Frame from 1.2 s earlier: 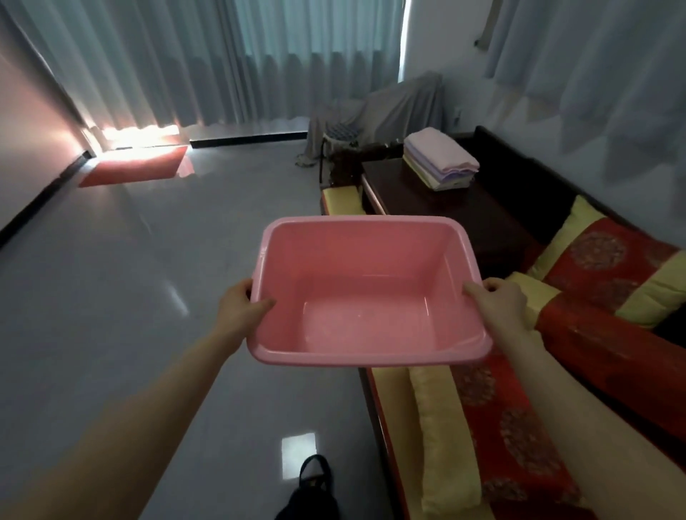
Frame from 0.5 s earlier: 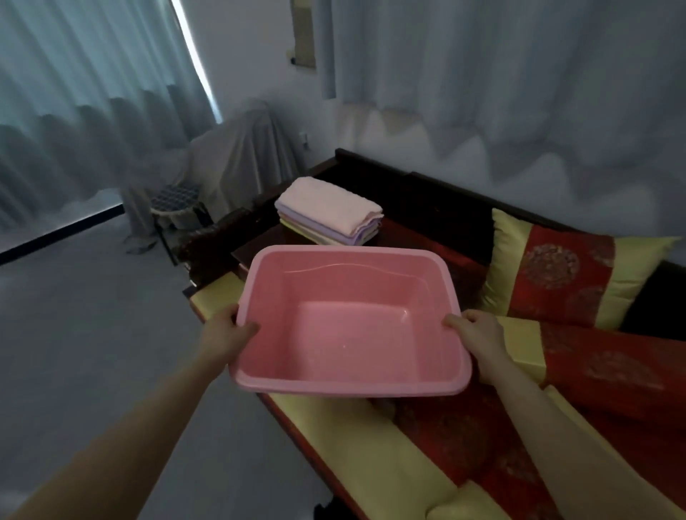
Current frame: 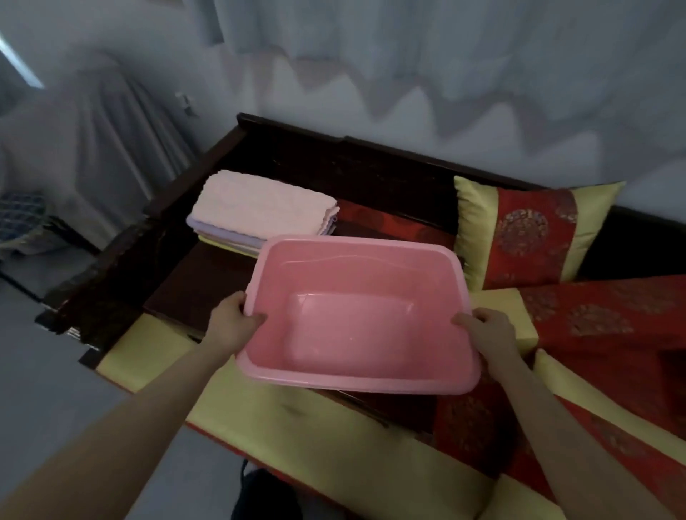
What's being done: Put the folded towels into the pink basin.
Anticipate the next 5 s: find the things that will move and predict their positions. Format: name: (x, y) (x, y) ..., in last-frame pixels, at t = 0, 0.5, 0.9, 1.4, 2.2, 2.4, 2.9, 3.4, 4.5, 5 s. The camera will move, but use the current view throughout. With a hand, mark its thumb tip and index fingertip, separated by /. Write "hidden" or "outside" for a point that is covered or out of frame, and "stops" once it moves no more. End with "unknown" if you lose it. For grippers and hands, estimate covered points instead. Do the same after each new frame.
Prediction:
stack of folded towels: (264, 210) (264, 210) (264, 210) (265, 218) (260, 216) (253, 209) (264, 137) (355, 236) (352, 310) (354, 314)
left hand: (263, 316)/(257, 311) (267, 289)/(267, 281) (245, 243)/(243, 255) (220, 195)/(208, 201) (217, 202)/(225, 214) (215, 198)/(220, 203) (202, 109)/(215, 133) (281, 216)/(288, 228) (325, 314)/(321, 264) (313, 294)/(324, 261)
right hand: (454, 316)/(468, 332) (447, 324)/(449, 333) (436, 279)/(464, 291) (286, 191)/(315, 208) (277, 200)/(300, 219) (272, 192)/(287, 207) (306, 128)/(321, 141) (401, 233)/(419, 248) (378, 324)/(396, 285) (401, 304)/(406, 276)

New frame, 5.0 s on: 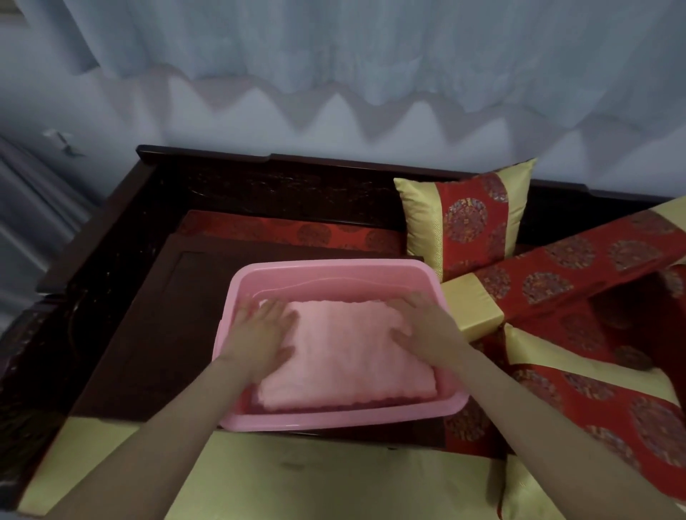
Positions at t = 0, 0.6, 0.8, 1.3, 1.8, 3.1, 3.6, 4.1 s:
pink plastic basin: (340, 343) (349, 354) (379, 390) outside outside outside outside outside
stack of folded towels: (344, 354) (349, 368) (378, 407) outside outside outside outside outside
left hand: (294, 345)/(295, 303) (238, 324)/(229, 340) (264, 332)/(254, 348) (625, 495)/(586, 472) outside outside outside outside
right hand: (391, 329)/(387, 297) (458, 306)/(457, 316) (512, 393)/(516, 373) outside unknown

